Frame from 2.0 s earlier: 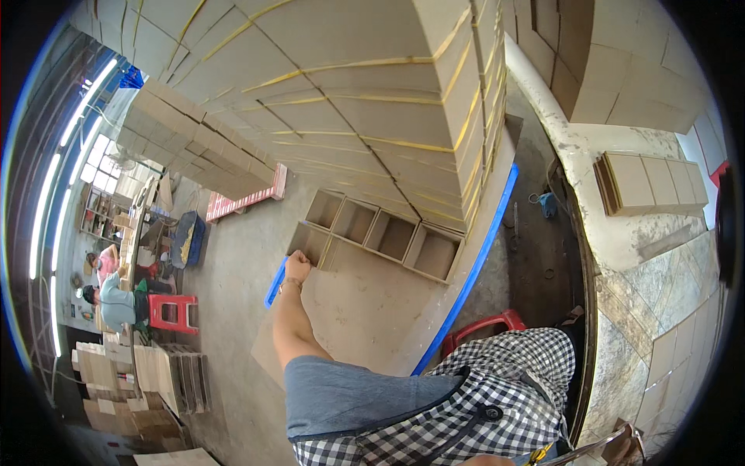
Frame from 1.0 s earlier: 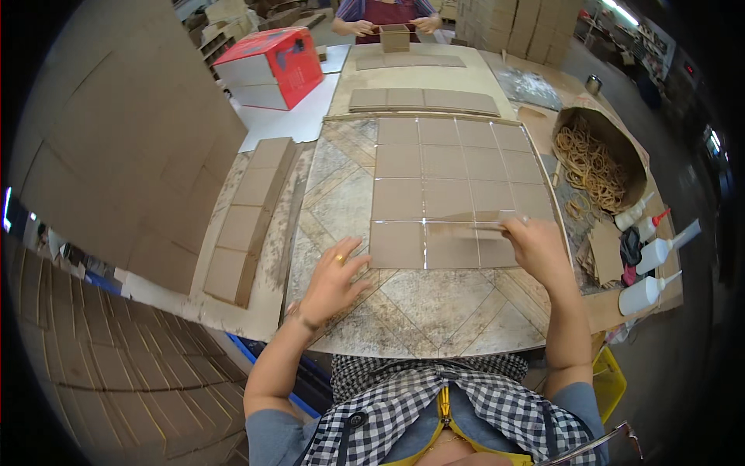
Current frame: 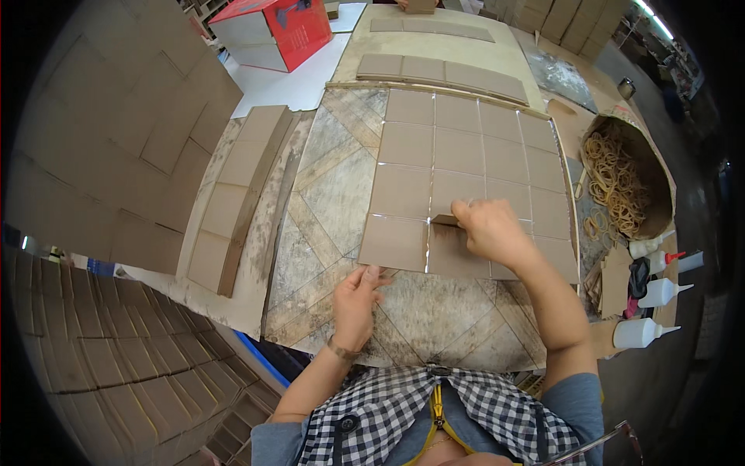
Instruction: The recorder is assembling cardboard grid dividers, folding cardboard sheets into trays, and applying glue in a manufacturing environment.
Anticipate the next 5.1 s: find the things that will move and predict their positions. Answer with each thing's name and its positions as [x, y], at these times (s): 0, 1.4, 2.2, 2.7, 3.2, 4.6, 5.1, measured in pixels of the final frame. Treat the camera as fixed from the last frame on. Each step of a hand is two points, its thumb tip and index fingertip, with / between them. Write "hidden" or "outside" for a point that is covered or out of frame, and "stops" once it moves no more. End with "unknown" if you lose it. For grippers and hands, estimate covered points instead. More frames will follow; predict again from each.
four-panel cardboard box body: [466, 252] [490, 322] [519, 295] [526, 295] [522, 296] [524, 314] [524, 314]
square cardboard panel: [463, 221] [454, 280] [512, 266] [512, 267] hidden hidden hidden
yellow rubber band: hidden hidden hidden hidden [601, 227] hidden [507, 261]
left hand: [375, 269]/[381, 275] [405, 303]/[433, 255] [470, 283]/[485, 239] [468, 292]/[480, 232] [445, 303]/[474, 288] [498, 247]/[499, 233] [457, 249]/[461, 242]
right hand: [473, 227]/[467, 218] [562, 341]/[577, 334] [543, 323]/[552, 315] [527, 323]/[561, 290] [597, 232]/[598, 236] [493, 272]/[500, 244] [557, 264]/[562, 256]

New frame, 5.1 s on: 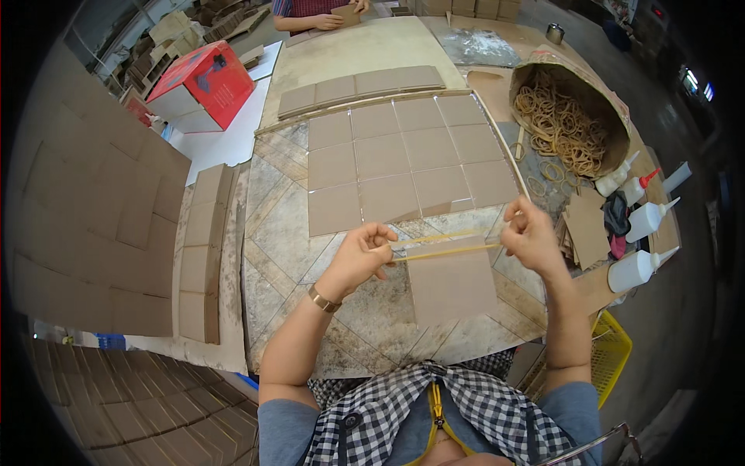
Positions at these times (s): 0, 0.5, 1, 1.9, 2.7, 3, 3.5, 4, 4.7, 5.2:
four-panel cardboard box body: [451, 283] [447, 292] [430, 307] [421, 276] [421, 276] [422, 268] [431, 291] [290, 431] outside hidden
square cardboard panel: hidden [441, 251] [429, 305] [418, 281] [418, 281] [420, 271] [434, 293] hidden hidden hidden
yellow rubber band: [448, 246] [440, 278] [384, 315] hidden hidden hidden hidden hidden hidden hidden
yellow rubber band: hidden hidden hidden [535, 186] [425, 316] [425, 291] hidden hidden hidden hidden
left hand: [393, 250]/[397, 242] [397, 284]/[381, 227] [386, 282]/[397, 260] [382, 317]/[379, 285] [356, 332]/[351, 323] [373, 295]/[379, 236] [379, 276]/[379, 257] [312, 445]/[296, 433] outside [298, 308]/[292, 289]
right hand: [504, 232]/[508, 223] [487, 263]/[477, 229] [463, 265]/[447, 254] [538, 176]/[538, 174] [495, 300]/[491, 276] [470, 266]/[456, 223] [471, 280]/[451, 240] [323, 390]/[304, 369] [439, 296]/[431, 285] [559, 251]/[579, 197]

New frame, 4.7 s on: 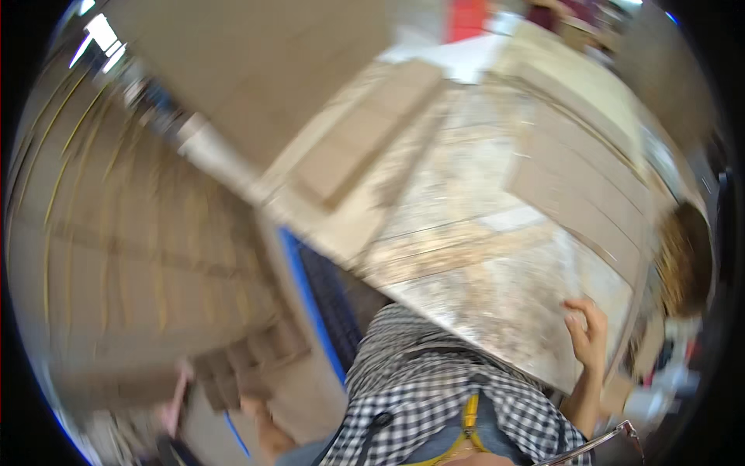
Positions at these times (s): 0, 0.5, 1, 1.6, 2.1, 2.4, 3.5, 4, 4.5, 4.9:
four-panel cardboard box body: [250, 384] hidden hidden hidden [273, 385] [273, 385] hidden hidden hidden hidden
four-panel cardboard box body: [576, 216] [576, 216] [577, 223] [554, 259] [493, 318] [493, 318] [569, 349] [602, 335] [598, 316] [612, 318]
square cardboard panel: hidden hidden [640, 356] [601, 298] [489, 304] [488, 303] [540, 306] [595, 296] [595, 293] hidden
left hand: [249, 381]/[249, 386] [464, 242]/[478, 223] [500, 192]/[498, 179] [485, 221]/[489, 217] [411, 308]/[418, 306] [423, 318]/[420, 305] [490, 331]/[538, 290] [558, 320]/[588, 274] [567, 323]/[593, 281] [564, 308]/[576, 294]
right hand: [569, 319]/[570, 306] [617, 356]/[652, 331] [633, 362]/[644, 355] [610, 321]/[612, 311] [490, 328]/[489, 309] [491, 324]/[489, 310] [538, 418]/[534, 417] [581, 357]/[585, 350] [580, 342]/[615, 319] [638, 320]/[648, 304]

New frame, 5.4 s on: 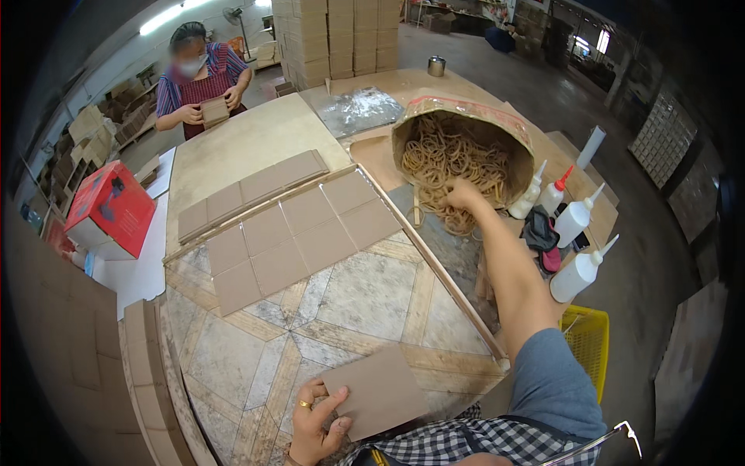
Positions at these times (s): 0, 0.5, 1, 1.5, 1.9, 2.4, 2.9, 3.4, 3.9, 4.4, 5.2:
four-panel cardboard box body: [375, 391] [375, 394] [377, 405] [382, 412] [367, 425] [367, 425] [356, 409] [364, 404] [334, 379] [334, 379] [339, 373]
square cardboard panel: hidden hidden hidden hidden hidden hidden [364, 396] [364, 400] [338, 383] [338, 383] [336, 374]
bunch of yellow rubber bands: [452, 198] [448, 226] stops
yellow rubber band: hidden [465, 190] [461, 199] [461, 192] [335, 385] [378, 356] [366, 399] hidden hidden hidden hidden
yellow rubber band: hidden hidden hidden hidden hidden hidden hidden hidden hidden [426, 246] [342, 401]
left hand: [351, 417]/[345, 392] [357, 417]/[346, 392] [355, 413]/[347, 393] [350, 406]/[341, 387] [334, 395]/[325, 380] [326, 374]/[330, 375] [322, 411]/[295, 370] [325, 407]/[315, 377] [310, 417]/[292, 396] [327, 433]/[299, 403] [291, 412]/[275, 362]
right hand: [438, 206]/[444, 188] [464, 197]/[464, 188] [459, 194]/[458, 193] [454, 186]/[452, 187] [334, 388]/[327, 383] [426, 325]/[427, 317] [406, 366]/[382, 343] [406, 392]/[401, 377] [406, 300]/[412, 298] [441, 253]/[445, 249] [394, 366]/[364, 329]

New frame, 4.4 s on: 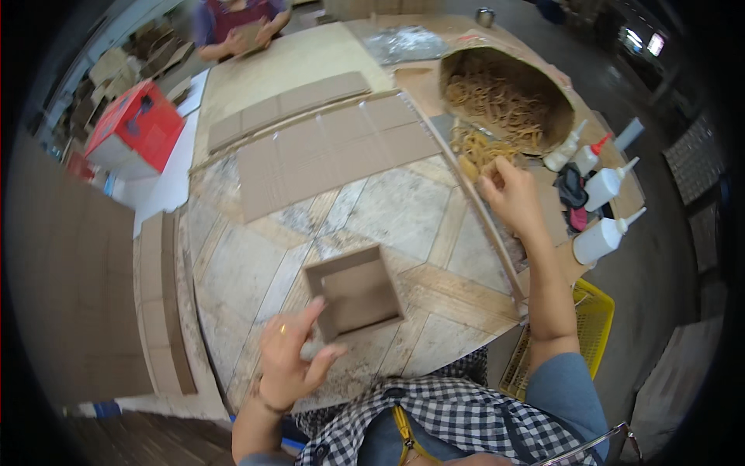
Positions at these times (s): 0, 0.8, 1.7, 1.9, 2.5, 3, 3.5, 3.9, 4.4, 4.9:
four-panel cardboard box body: [353, 292] [359, 287] [282, 362] outside outside outside stops
square cardboard panel: [355, 297] [360, 286] [295, 359] outside hidden hidden hidden hidden hidden hidden
square cardboard panel: [541, 215] [541, 215] [541, 215] [541, 215] [541, 215] [541, 215] [540, 209] [539, 205] [541, 219] [432, 265]
yellow rubber band: [470, 169] [363, 314] hidden hidden hidden hidden hidden hidden hidden hidden
left hand: [342, 347]/[320, 308] [306, 322]/[300, 261] [337, 385]/[317, 364] outside outside outside [265, 227]/[254, 204] [266, 215]/[253, 226] [255, 206]/[260, 206] [250, 196]/[257, 192]
right hand: [484, 179]/[487, 176] [421, 284]/[398, 239] [329, 361]/[308, 318] [312, 411]/[269, 391] [351, 308]/[340, 298] [429, 212]/[422, 190] [494, 197]/[498, 156] [523, 239]/[550, 194] [561, 219]/[561, 206] [474, 270]/[461, 260]

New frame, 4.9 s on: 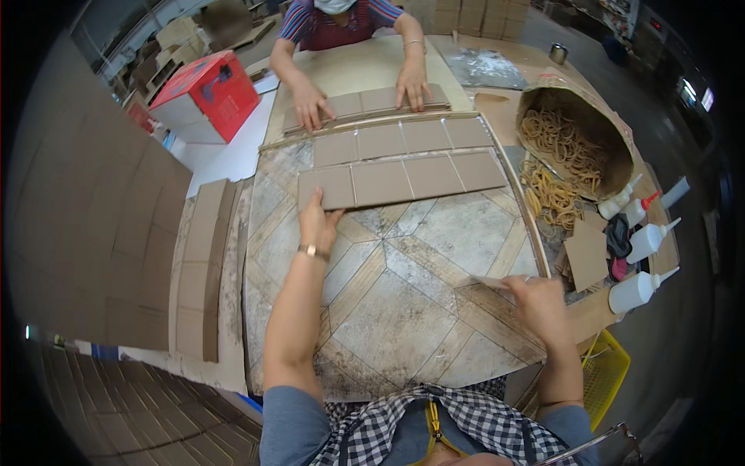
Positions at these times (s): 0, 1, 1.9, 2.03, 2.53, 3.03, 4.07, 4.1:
four-panel cardboard box body: [405, 179] [359, 364] [355, 369] [366, 363] [418, 371] [462, 336] [425, 339] [425, 341]
square cardboard panel: [491, 283] [328, 372] [307, 363] [311, 359] [372, 349] [416, 325] hidden hidden
left hand: [317, 187]/[323, 186] [297, 403]/[295, 392] [335, 414]/[275, 373] [334, 408]/[289, 363] [350, 403]/[346, 350] [399, 367]/[394, 314] [387, 384]/[386, 343] [386, 384]/[386, 342]
right hand: [520, 295]/[511, 285] [350, 382]/[332, 377] [339, 361]/[320, 354] [335, 362]/[315, 352] [526, 383]/[531, 375] [497, 373]/[512, 350] [540, 204]/[543, 200] [538, 204]/[541, 200]

